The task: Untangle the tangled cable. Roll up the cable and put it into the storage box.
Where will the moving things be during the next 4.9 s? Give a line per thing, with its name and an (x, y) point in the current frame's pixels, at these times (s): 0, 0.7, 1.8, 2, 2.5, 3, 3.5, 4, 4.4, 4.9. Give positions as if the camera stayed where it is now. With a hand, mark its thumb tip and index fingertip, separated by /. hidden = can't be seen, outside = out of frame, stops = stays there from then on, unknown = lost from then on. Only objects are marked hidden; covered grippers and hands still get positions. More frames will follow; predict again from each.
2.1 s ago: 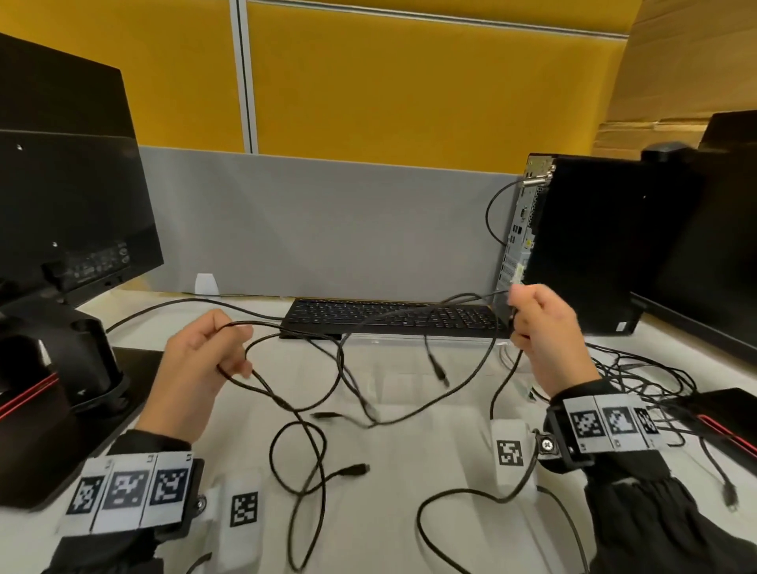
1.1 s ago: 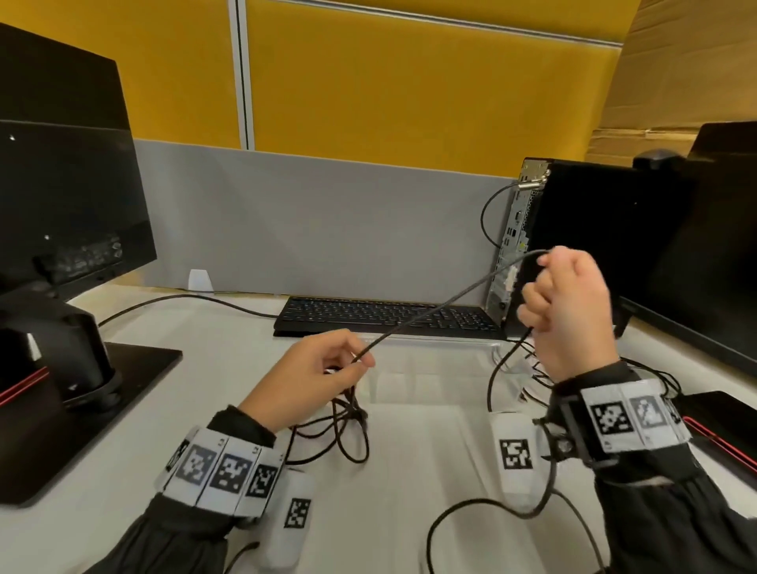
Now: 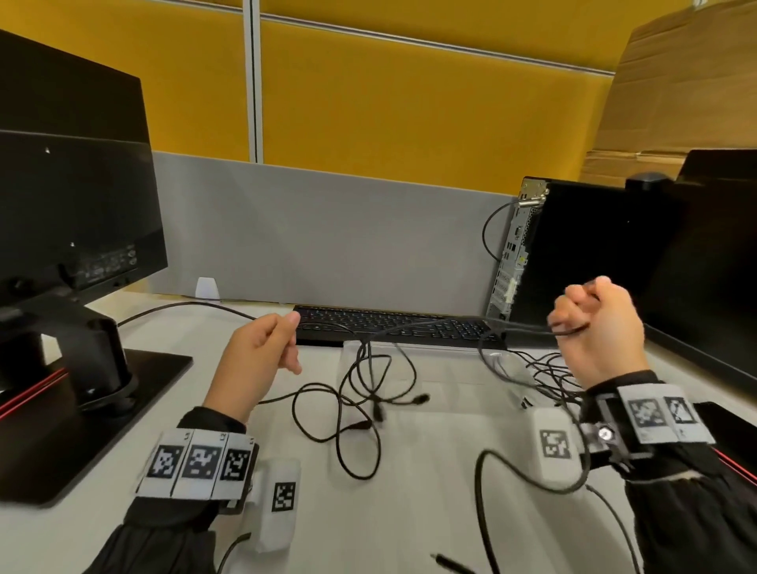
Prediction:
black USB cable: (343, 402) (349, 413) (336, 406) (338, 406) (353, 407) (338, 369) (391, 413) (356, 451) (461, 277) (418, 279)
black cable: (503, 355) (448, 378) (534, 429) (513, 431) hidden hidden hidden hidden hidden hidden
left hand: (293, 308)/(296, 343) (303, 306)/(285, 339) (278, 307)/(272, 337) (285, 308)/(276, 341) (314, 313)/(320, 335) (300, 315)/(291, 351) (282, 316)/(284, 342) (333, 326)/(334, 341) (322, 331)/(320, 360) (399, 264)/(392, 288)
right hand: (585, 281)/(587, 288) (450, 265)/(449, 298) (527, 388)/(522, 368) (545, 472)/(538, 455) (350, 368)/(343, 325) (529, 231)/(509, 244) (590, 252)/(583, 261) (360, 334)/(364, 358) (574, 218)/(556, 242) (429, 262)/(423, 237)

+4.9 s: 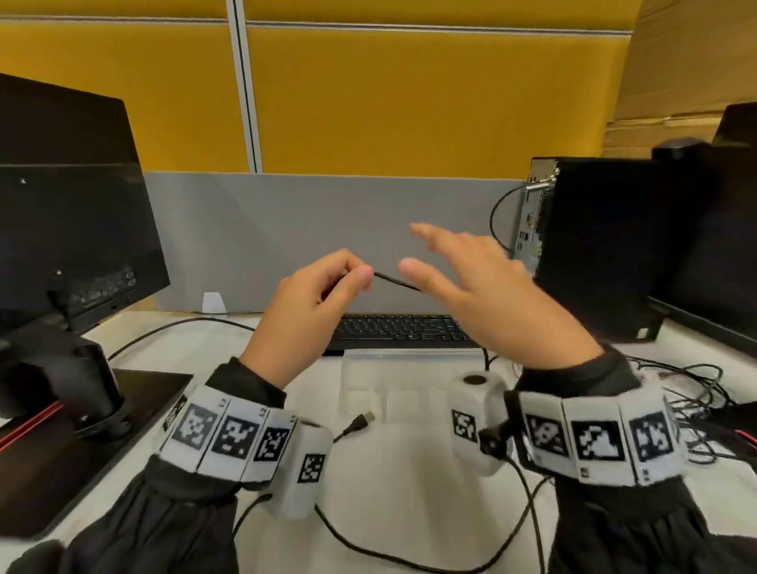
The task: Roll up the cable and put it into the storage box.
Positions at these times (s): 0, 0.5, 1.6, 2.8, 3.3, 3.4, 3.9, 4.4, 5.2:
black USB cable: (396, 282) (448, 234) (399, 264) (339, 311) (385, 291) (392, 280) (367, 308) (373, 268) (367, 313)
left hand: (372, 266)/(369, 294) (393, 261)/(418, 291) (383, 276)/(394, 330) (344, 243)/(369, 245) (361, 294)/(344, 329) (362, 282)/(349, 327) (363, 269)/(376, 285) (303, 273)/(281, 294) (373, 278)/(371, 301)
right hand: (402, 262)/(402, 234) (491, 199)/(482, 216) (432, 231)/(430, 236) (353, 331)/(340, 351) (418, 281)/(407, 304) (430, 274)/(418, 296) (379, 320)/(374, 345) (459, 268)/(453, 298) (381, 310)/(369, 323)

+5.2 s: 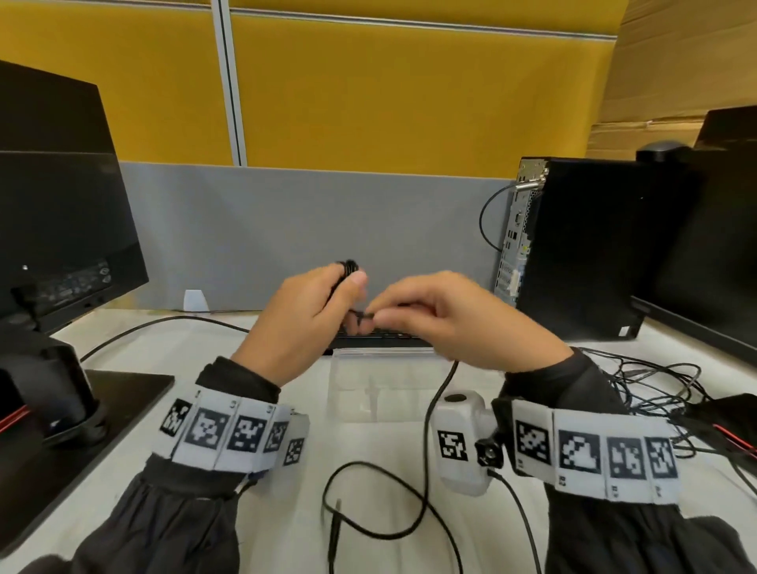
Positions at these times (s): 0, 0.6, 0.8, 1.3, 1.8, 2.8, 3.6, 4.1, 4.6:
black USB cable: (361, 314) (316, 268) (363, 291) (357, 282) (364, 264) (356, 252) (331, 248) (382, 312) (346, 290)
left hand: (367, 277)/(363, 301) (307, 232)/(342, 230) (372, 290)/(353, 323) (302, 267)/(292, 305) (344, 284)/(327, 334) (340, 224)/(371, 246) (324, 211)/(361, 212) (400, 275)/(408, 327) (357, 269)/(362, 302)
right hand: (375, 311)/(363, 325) (346, 342)/(335, 359) (379, 287)/(373, 317) (418, 296)/(413, 320) (444, 246)/(428, 257) (379, 295)/(359, 297) (368, 314)/(345, 327) (405, 246)/(404, 261) (363, 308)/(377, 330)

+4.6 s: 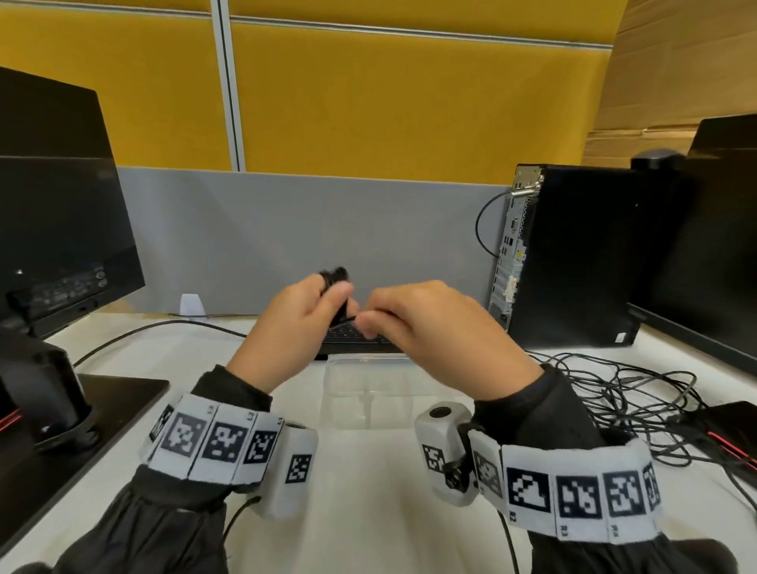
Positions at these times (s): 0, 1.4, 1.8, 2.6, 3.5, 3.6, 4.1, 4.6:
black USB cable: (338, 296) (369, 295) (363, 308) (367, 286) (355, 271) (354, 276) (380, 278) (387, 285)
left hand: (350, 275)/(355, 308) (352, 253)/(377, 265) (345, 271)/(371, 280) (349, 261)/(364, 260) (355, 252)/(352, 242) (352, 253)/(348, 250) (359, 248)/(377, 260) (375, 264)/(384, 275)
right hand: (354, 315)/(369, 337) (397, 260)/(379, 256) (369, 292)/(352, 289) (367, 274)/(365, 268) (392, 285)/(373, 278) (373, 283)/(368, 285) (418, 247)/(397, 249) (415, 261)/(394, 260)

